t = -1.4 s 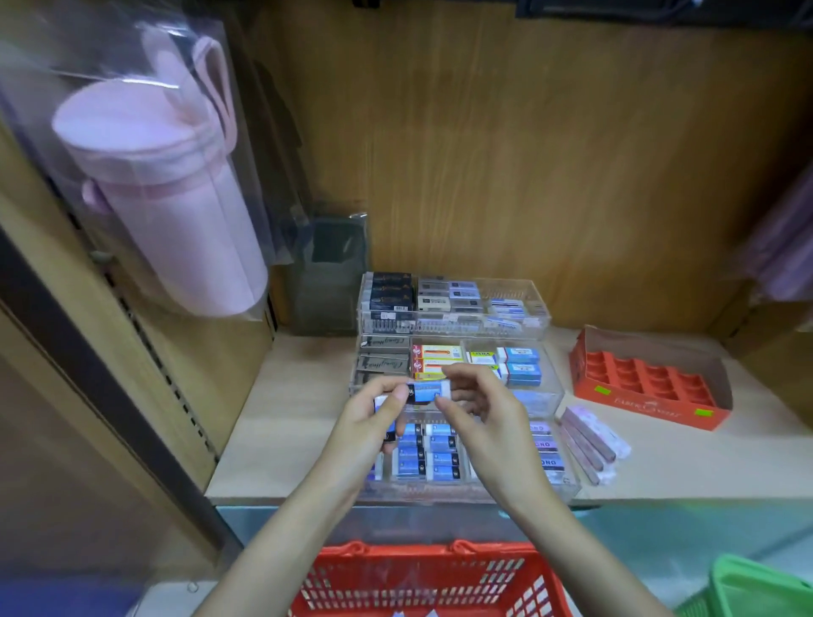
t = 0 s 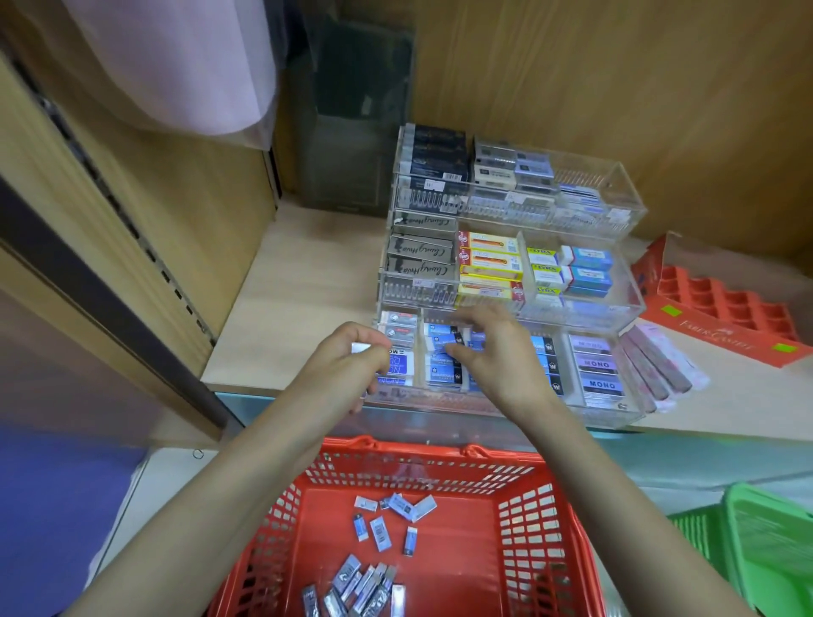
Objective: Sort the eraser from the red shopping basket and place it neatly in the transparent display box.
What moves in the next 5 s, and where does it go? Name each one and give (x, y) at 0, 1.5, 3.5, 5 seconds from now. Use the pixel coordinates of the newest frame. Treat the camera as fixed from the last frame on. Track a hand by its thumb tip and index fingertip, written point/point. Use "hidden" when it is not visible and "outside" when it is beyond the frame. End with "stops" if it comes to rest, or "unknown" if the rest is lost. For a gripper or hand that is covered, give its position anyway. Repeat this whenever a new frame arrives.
blue and black sleeved eraser: (443, 340) (448, 359) hidden hidden
blue and white MONO eraser: (365, 347) (402, 357) hidden hidden
bunch of assorted erasers: (362, 588) (362, 588) (362, 588) (353, 530)
pale purple eraser: hidden hidden (398, 562) (381, 536)
left hand: (380, 359)/(398, 343) (415, 372)/(402, 327) (326, 591)/(319, 567) (366, 553)/(340, 562)
right hand: (452, 343)/(450, 318) (450, 361)/(442, 342) outside/(403, 592) (367, 546)/(388, 540)

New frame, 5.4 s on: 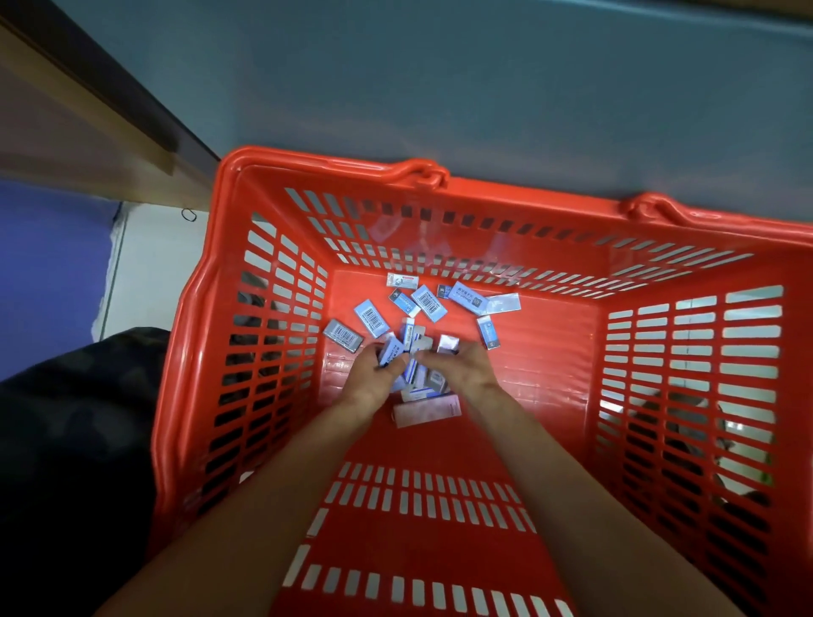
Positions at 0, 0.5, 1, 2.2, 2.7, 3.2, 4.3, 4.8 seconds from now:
bunch of assorted erasers: (406, 359) (417, 449) hidden hidden hidden hidden hidden hidden
grey eraser with barcode: (434, 379) (448, 398) (640, 464) hidden hidden hidden hidden hidden
pale purple eraser: (447, 345) (462, 365) (740, 394) hidden hidden hidden hidden hidden
long white eraser with blue stripe: hidden (429, 373) (586, 401) hidden hidden hidden hidden hidden
left hand: (402, 355)/(397, 348) (409, 353)/(406, 342) (557, 378)/(493, 414) unknown
right hand: (415, 355)/(419, 344) (436, 367)/(434, 369) (614, 364)/(614, 416) unknown

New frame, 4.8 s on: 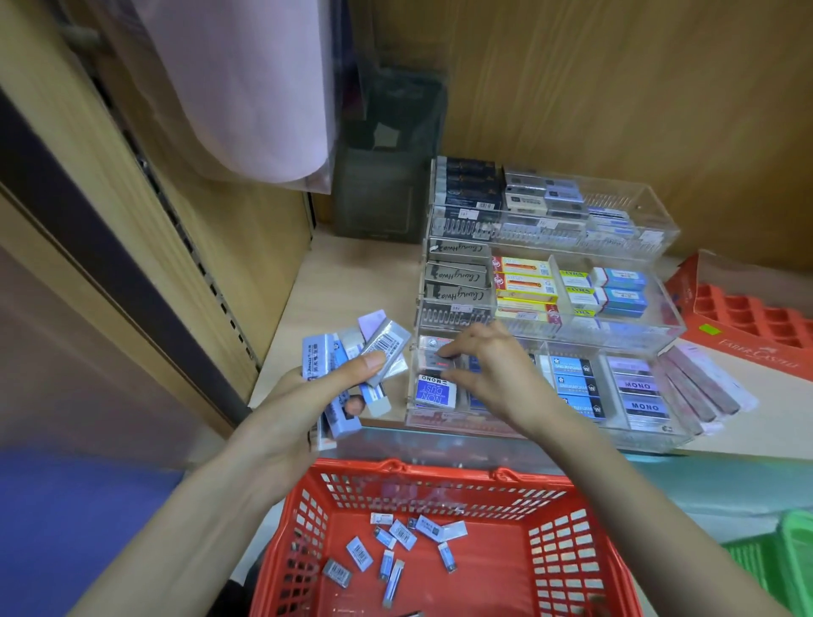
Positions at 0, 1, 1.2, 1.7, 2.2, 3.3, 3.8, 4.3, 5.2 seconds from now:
bunch of assorted erasers: (340, 379) (351, 377) (368, 382) (416, 391) (448, 387) (471, 362) (463, 270) (455, 259) (479, 273)
grey eraser with barcode: (385, 347) (395, 346) (416, 357) (470, 381) (518, 403) (577, 374) (585, 240) (566, 181) (531, 181)
pale purple eraser: (373, 326) (383, 324) (405, 331) (464, 348) (500, 362) (517, 339) (507, 245) (495, 240) (524, 252)
long white eraser with blue stripe: (366, 378) (377, 373) (394, 379) (445, 394) (477, 400) (496, 365) (488, 274) (478, 265) (504, 280)
left hand: (384, 360)/(388, 365) (394, 357)/(396, 360) (417, 370)/(420, 374) (460, 363)/(472, 378) (494, 380)/(487, 392) (511, 348)/(495, 357) (501, 252)/(488, 263) (488, 243)/(475, 271) (515, 259)/(509, 269)
right hand: (441, 368)/(437, 350) (439, 373)/(444, 371) (450, 337)/(448, 348) (477, 377)/(468, 372) (525, 400)/(512, 388) (563, 388)/(576, 366) (569, 255)/(586, 236) (560, 180)/(565, 176) (581, 197)/(558, 231)

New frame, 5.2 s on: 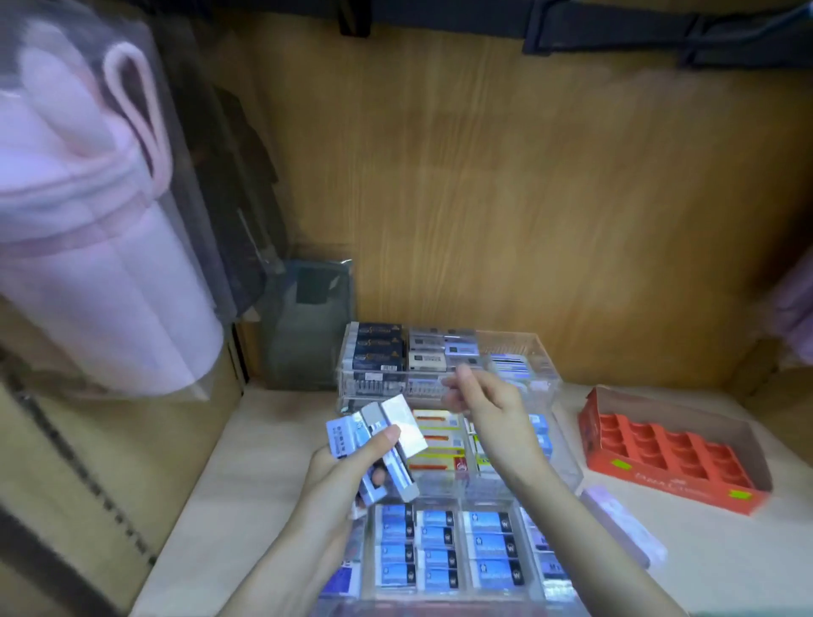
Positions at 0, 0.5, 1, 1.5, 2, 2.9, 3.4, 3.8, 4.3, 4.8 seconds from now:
bunch of assorted erasers: (366, 448) (366, 538) (391, 578) (379, 526) (380, 533) (371, 544) (382, 547) (401, 488) (383, 457) (380, 461)
pale purple eraser: (404, 425) (436, 517) (460, 593) (544, 433) (533, 471) stops
long white eraser with blue stripe: (390, 453) (398, 550) (423, 593) (411, 532) (413, 537) (432, 556) (453, 546) (499, 472) (509, 358) (496, 368)
small blue and black eraser: hidden (368, 510) (397, 549) hidden hidden (381, 512) (394, 516) (414, 464) (397, 441) (393, 446)
left hand: (399, 431)/(395, 441) (418, 527)/(412, 530) (441, 564)/(436, 578) (407, 542)/(394, 563) (420, 514)/(420, 523) (411, 502)/(424, 517) (424, 517)/(429, 524) (449, 459)/(452, 480) (409, 444)/(430, 463) (401, 452)/(423, 469)
right hand: (455, 367)/(444, 395) (443, 534)/(444, 526) (453, 611)/(454, 558) (538, 433)/(548, 427) (526, 463)/(520, 459) (432, 585)/(436, 584) (470, 562)/(463, 523) (500, 482)/(491, 459) (511, 363)/(511, 352) (493, 382)/(502, 368)

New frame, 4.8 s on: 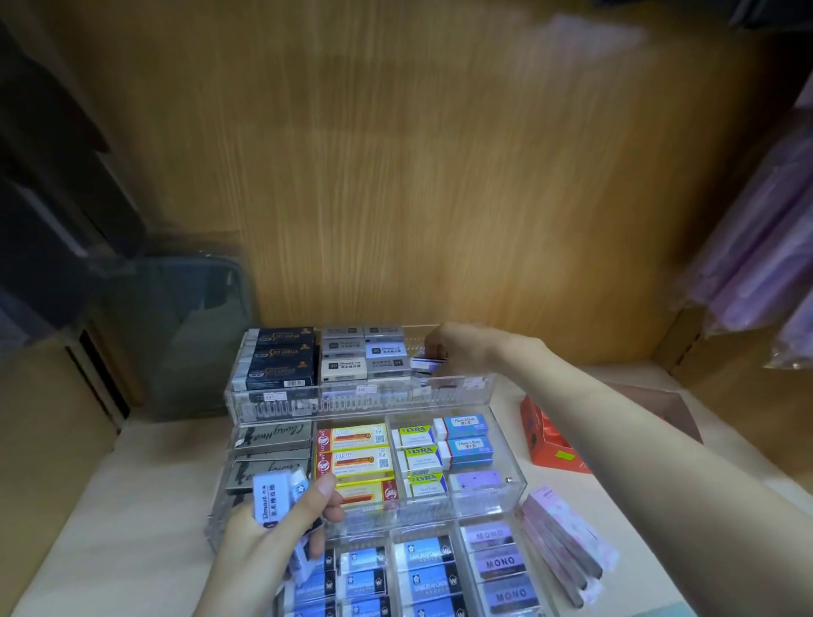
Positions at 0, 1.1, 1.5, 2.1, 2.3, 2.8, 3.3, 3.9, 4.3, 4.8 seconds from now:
bunch of assorted erasers: (282, 506) (284, 508) (284, 509) (286, 509) (287, 509) (285, 509) (285, 507) (285, 508) (283, 552) outside
long white eraser with blue stripe: (428, 365) (434, 360) (438, 363) (436, 360) (446, 339) (426, 350) (435, 349) stops
small blue and black eraser: (300, 483) (303, 487) (302, 488) (305, 488) (305, 488) (305, 489) (305, 487) (303, 487) (311, 519) outside
left hand: (314, 487)/(338, 508) (337, 484)/(341, 512) (343, 475)/(339, 502) (335, 486)/(339, 516) (343, 473)/(339, 511) (344, 474)/(338, 512) (336, 482)/(338, 518) (335, 484)/(334, 512) (354, 534)/(331, 571) outside
right hand: (425, 382)/(436, 365) (468, 373)/(456, 377) (462, 370)/(447, 371) (448, 368)/(441, 360) (448, 345)/(449, 328) (437, 345)/(443, 341) (439, 342)/(447, 339) (459, 361)/(456, 382) (412, 401)/(417, 411) outside

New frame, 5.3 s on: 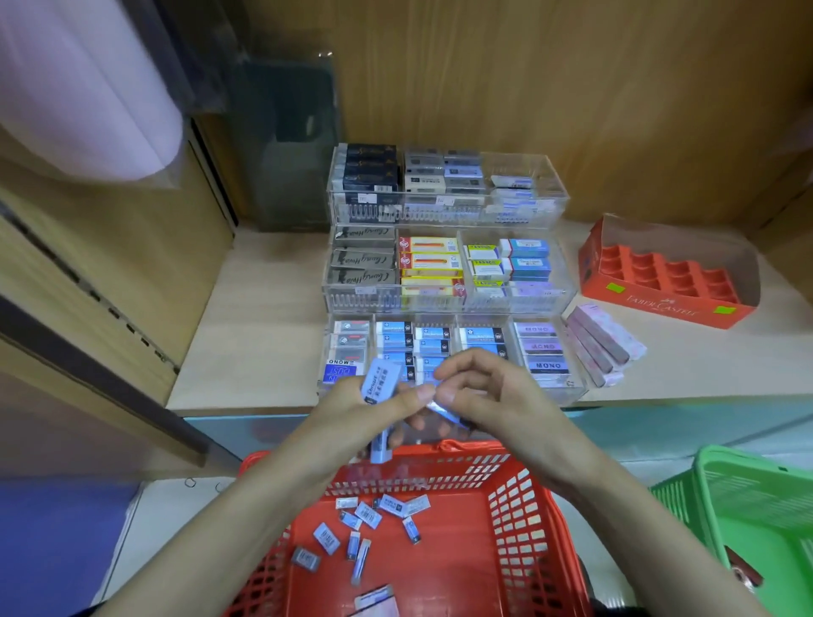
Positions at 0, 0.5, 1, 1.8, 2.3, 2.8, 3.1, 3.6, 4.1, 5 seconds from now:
bunch of assorted erasers: (380, 394) (338, 380) (309, 374) (339, 372) (359, 370) (360, 360) (404, 391) (387, 364) (390, 284) (405, 196)
small blue and black eraser: (443, 410) (427, 363) (421, 353) (431, 348) stops
light blue eraser with black logo: (380, 445) (350, 421) (331, 404) (417, 378) (421, 379) (428, 370) (448, 382) (442, 389) (439, 282) (462, 161)
light blue eraser with black logo: hidden (335, 368) (304, 360) (339, 365) (359, 368) (360, 359) (404, 391) (387, 364) (390, 284) (405, 196)
left hand: (433, 386)/(426, 411) (374, 375)/(373, 391) (339, 388)/(348, 363) (387, 358)/(400, 371) (414, 386)/(412, 367) (409, 369)/(399, 364) (458, 414)/(447, 401) (427, 361)/(428, 374) (423, 280)/(394, 281) (421, 198)/(404, 188)
right hand: (436, 390)/(432, 381) (432, 379)/(430, 359) (401, 360)/(404, 342) (419, 393)/(418, 384) (429, 400)/(428, 353) (445, 376)/(456, 358) (452, 378)/(449, 359) (442, 378)/(442, 372) (432, 296)/(424, 286) (469, 164)/(462, 158)

